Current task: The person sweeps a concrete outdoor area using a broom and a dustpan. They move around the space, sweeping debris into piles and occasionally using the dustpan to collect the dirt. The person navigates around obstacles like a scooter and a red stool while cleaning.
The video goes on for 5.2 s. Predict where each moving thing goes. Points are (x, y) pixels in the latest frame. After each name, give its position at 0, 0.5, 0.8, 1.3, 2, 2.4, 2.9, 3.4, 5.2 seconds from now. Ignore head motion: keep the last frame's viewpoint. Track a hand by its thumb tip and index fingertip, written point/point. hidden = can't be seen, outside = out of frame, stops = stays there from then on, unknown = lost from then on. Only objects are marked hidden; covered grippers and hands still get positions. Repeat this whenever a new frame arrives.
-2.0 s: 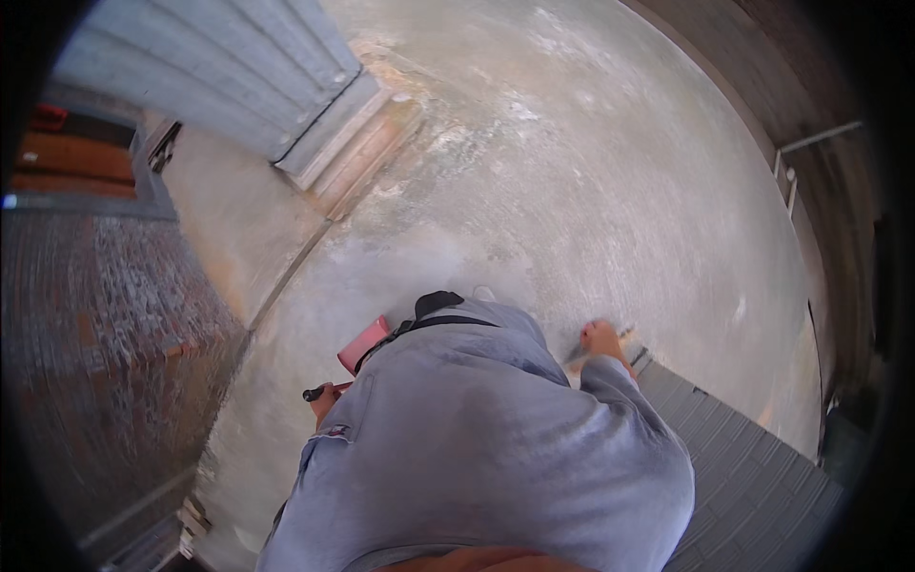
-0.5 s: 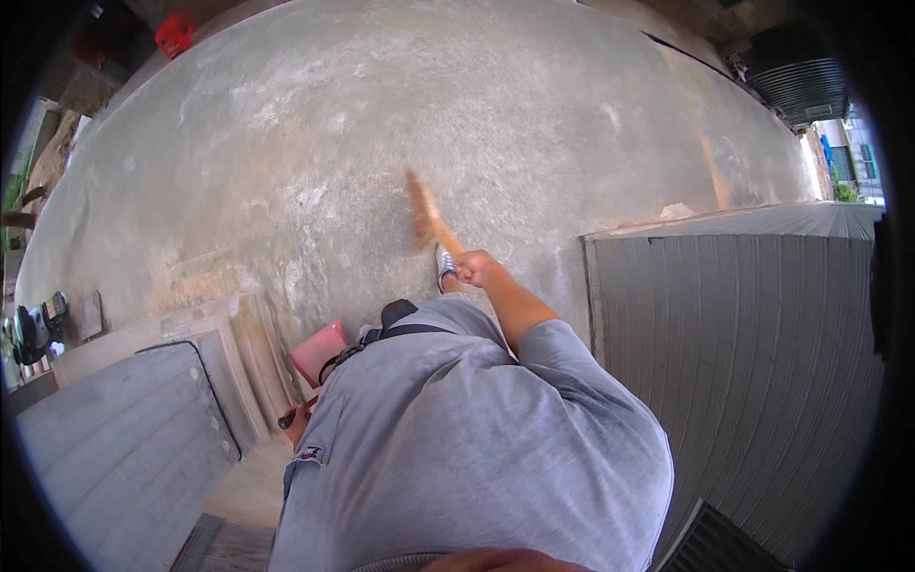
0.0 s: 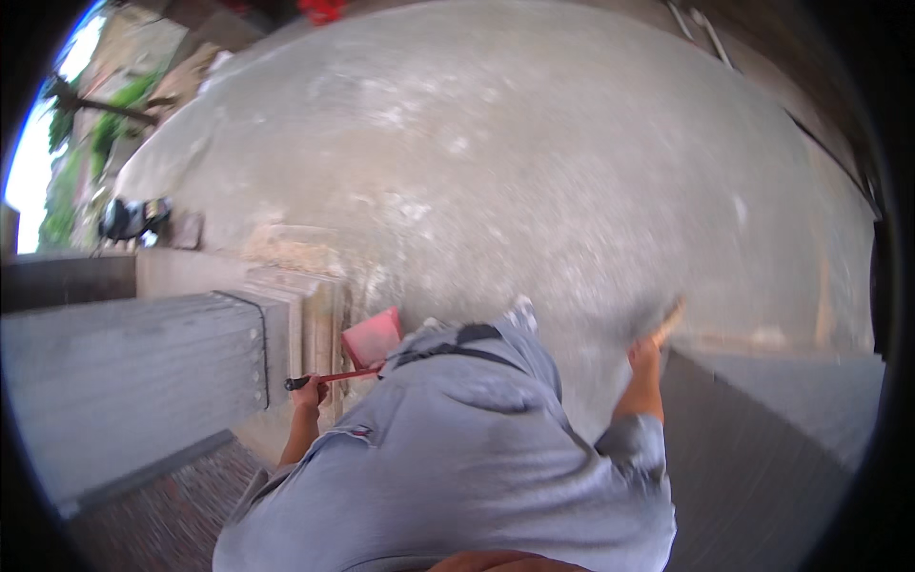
straw hand broom: (661, 330) (631, 277) (537, 204) (370, 177) (464, 96) (613, 90) (586, 107) (502, 23) (581, 24)
red long-handled dustpan: (372, 342) (386, 308) (370, 280) (353, 272) (334, 254) (378, 139) (380, 59) (361, 93) outside
left hand: (316, 376)/(318, 377) (333, 343)/(334, 345) (340, 316)/(341, 317) (338, 325)/(339, 326) (322, 259)/(325, 264) (318, 165)/(320, 170) (325, 93)/(325, 95) (332, 110)/(332, 113) (348, 3)/(348, 6)
right hand: (642, 332)/(642, 335) (627, 286)/(629, 287) (532, 240)/(535, 239) (401, 192)/(403, 192) (503, 106)/(506, 107) (613, 120)/(616, 120) (588, 105)/(588, 107) (492, 43)/(492, 41) (597, 17)/(594, 14)

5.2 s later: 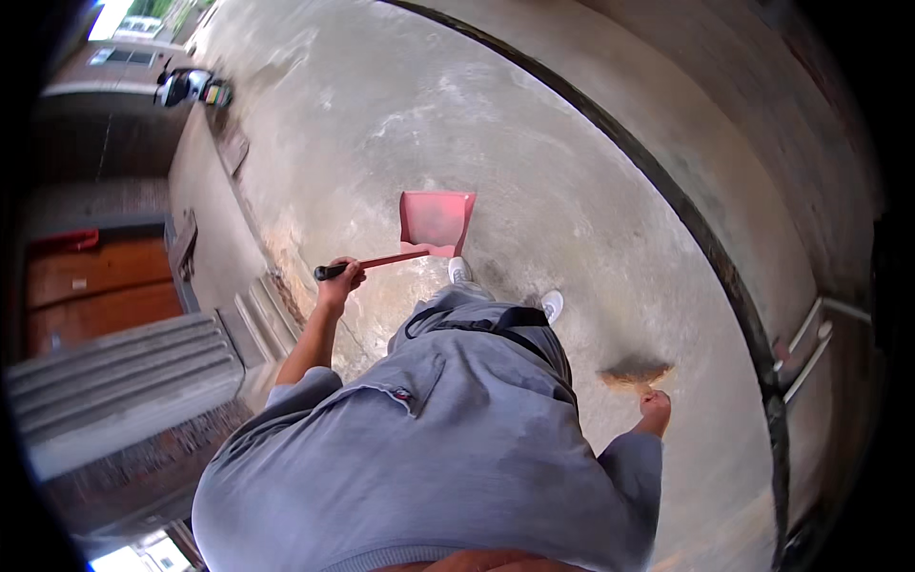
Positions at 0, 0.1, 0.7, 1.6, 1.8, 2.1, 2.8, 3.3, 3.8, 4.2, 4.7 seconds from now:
straw hand broom: (638, 379) (640, 365) (589, 197) (360, 162) (331, 171) (360, 147) (442, 58) (353, 107) (257, 124) (245, 159) (265, 173)
red long-handled dustpan: (435, 225) (425, 226) (379, 262) (390, 282) (403, 277) (389, 302) (289, 205) (273, 202) (288, 216) (280, 199) (293, 196)
left hand: (350, 268)/(351, 269) (352, 269)/(352, 270) (357, 289)/(357, 291) (403, 312)/(403, 314) (396, 314)/(399, 317) (376, 303)/(384, 304) (284, 234)/(285, 235) (273, 229)/(274, 231) (284, 231)/(288, 232) (284, 197)/(285, 198) (291, 215)/(294, 214)
right hand: (659, 388)/(659, 386) (659, 374)/(660, 374) (588, 209)/(589, 209) (384, 171)/(384, 172) (361, 156)/(361, 157) (389, 129)/(391, 130) (444, 83)/(441, 81) (345, 93)/(345, 90) (274, 124)/(273, 123) (259, 132)/(259, 134) (265, 136)/(265, 135)

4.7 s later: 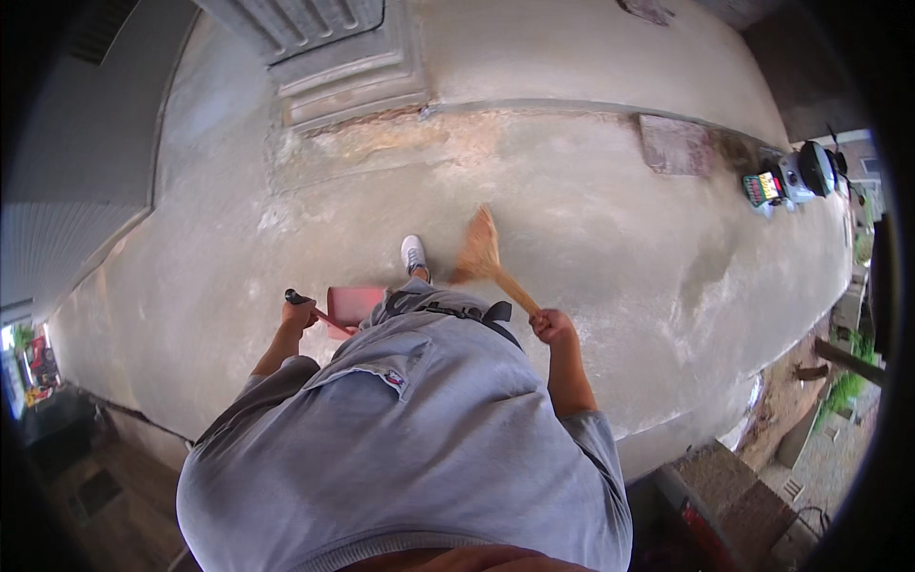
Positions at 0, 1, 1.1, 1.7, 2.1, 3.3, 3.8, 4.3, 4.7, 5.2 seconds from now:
straw hand broom: (488, 263) (569, 167) (535, 137) (617, 155) (698, 284) (619, 360) (664, 167) (518, 160) (446, 180) (304, 176)
red long-handled dustpan: (353, 309) (377, 163) (378, 180) (303, 196) (444, 143) (559, 127) (434, 178) (367, 319) (362, 356) (324, 346)
left hand: (314, 302)/(312, 305) (328, 204)/(325, 210) (323, 213)/(320, 219) (334, 208)/(331, 215) (382, 118)/(377, 122) (492, 89)/(485, 92) (391, 203)/(386, 207) (340, 352)/(341, 355) (352, 390)/(356, 392) (328, 391)/(333, 393)
right hand: (538, 312)/(538, 313) (548, 205)/(548, 208) (532, 179)/(532, 181) (619, 182)/(622, 183) (661, 280)/(662, 282) (630, 352)/(629, 353) (675, 214)/(676, 217) (542, 190)/(543, 189) (445, 183)/(447, 180) (276, 205)/(276, 202)

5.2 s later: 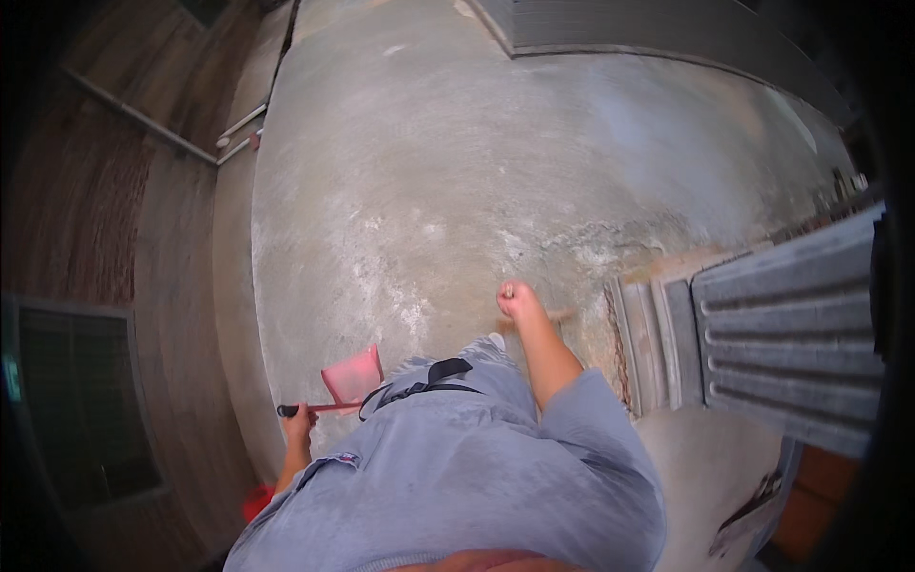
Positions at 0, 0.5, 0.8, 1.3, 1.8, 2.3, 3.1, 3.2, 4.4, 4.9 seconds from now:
straw hand broom: (549, 317) (498, 184) (520, 270) (518, 278) (485, 151) (465, 59) (537, 115) (535, 115) outside (475, 8)
red long-handled dustpan: (353, 378) (353, 341) (328, 315) (341, 213) (331, 160) (343, 161) (366, 54) (368, 51) (386, 48) (356, 31)
left hand: (306, 396)/(306, 398) (311, 367)/(313, 370) (304, 312)/(303, 316) (314, 234)/(313, 236) (303, 183)/(302, 186) (315, 162)/(316, 167) (348, 62)/(345, 63) (349, 59)/(346, 61) (350, 47)/(351, 50) (339, 36)/(336, 39)
right hand: (513, 280)/(517, 281) (537, 250)/(536, 251) (543, 295)/(543, 296) (522, 295)/(521, 295) (480, 136)/(480, 137) (482, 85)/(482, 87) (511, 125)/(509, 124) (509, 122)/(507, 123) (525, 9)/(528, 13) (479, 15)/(479, 18)

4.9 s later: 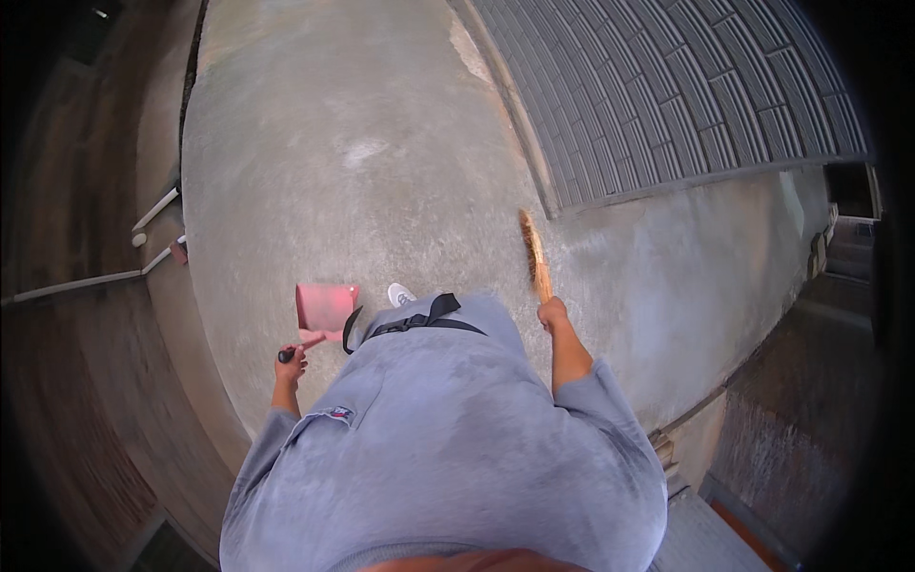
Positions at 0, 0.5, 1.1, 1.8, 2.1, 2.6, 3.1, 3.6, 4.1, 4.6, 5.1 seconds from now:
straw hand broom: (538, 259) (496, 203) (443, 141) (406, 103) (406, 98) (357, 46) (325, 15) (228, 59) (295, 12) outside (205, 45)
red long-handled dustpan: (325, 310) (302, 261) (303, 258) (253, 181) (227, 133) (227, 114) (238, 105) (216, 150) (176, 127) (190, 130) (185, 117)
left hand: (302, 348)/(299, 349) (281, 305)/(277, 308) (273, 278)/(275, 283) (228, 196)/(229, 199) (209, 158)/(209, 161) (206, 133)/(208, 137) (206, 134)/(211, 139) (206, 161)/(205, 168) (175, 142)/(175, 144) (177, 146)/(180, 149) (171, 128)/(172, 132)
right hand: (544, 311)/(543, 312) (524, 309)/(524, 318) (437, 111)/(439, 112) (434, 125)/(435, 122) (417, 106)/(419, 113) (385, 33)/(391, 37) (338, 21)/(339, 21) (259, 43)/(261, 42) (300, 25)/(302, 25) outside (222, 39)/(223, 37)

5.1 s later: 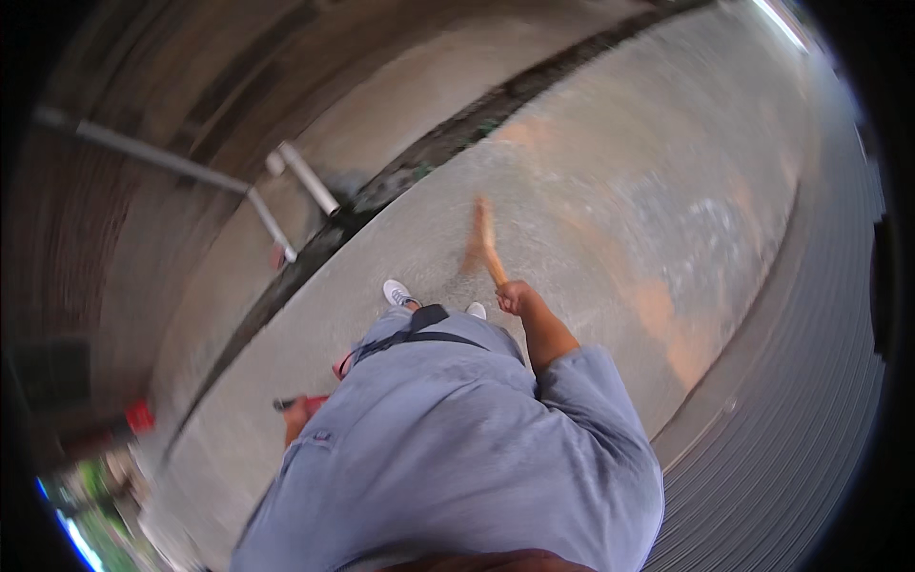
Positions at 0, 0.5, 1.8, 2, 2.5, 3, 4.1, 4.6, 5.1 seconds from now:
straw hand broom: (485, 246) (508, 274) (562, 391) (562, 315) (455, 193) (533, 284) (407, 407) (402, 428) (597, 338)
red long-handled dustpan: (340, 369) (293, 323) (359, 287) (345, 300) (343, 315) (285, 335) (455, 207) (496, 281) (490, 278)
left hand: (310, 385)/(310, 385) (303, 309)/(308, 316) (304, 289)/(307, 296) (306, 307)/(310, 313) (308, 330)/(311, 336) (303, 317)/(304, 321) (419, 198)/(418, 192) (471, 253)/(472, 248) (464, 240)/(460, 239)
right hand: (502, 288)/(505, 291) (520, 321)/(521, 324) (554, 389)/(546, 392) (556, 340)/(553, 346) (498, 248)/(501, 251) (539, 336)/(540, 337) (353, 425)/(369, 429) (384, 444)/(380, 447) (513, 399)/(520, 397)

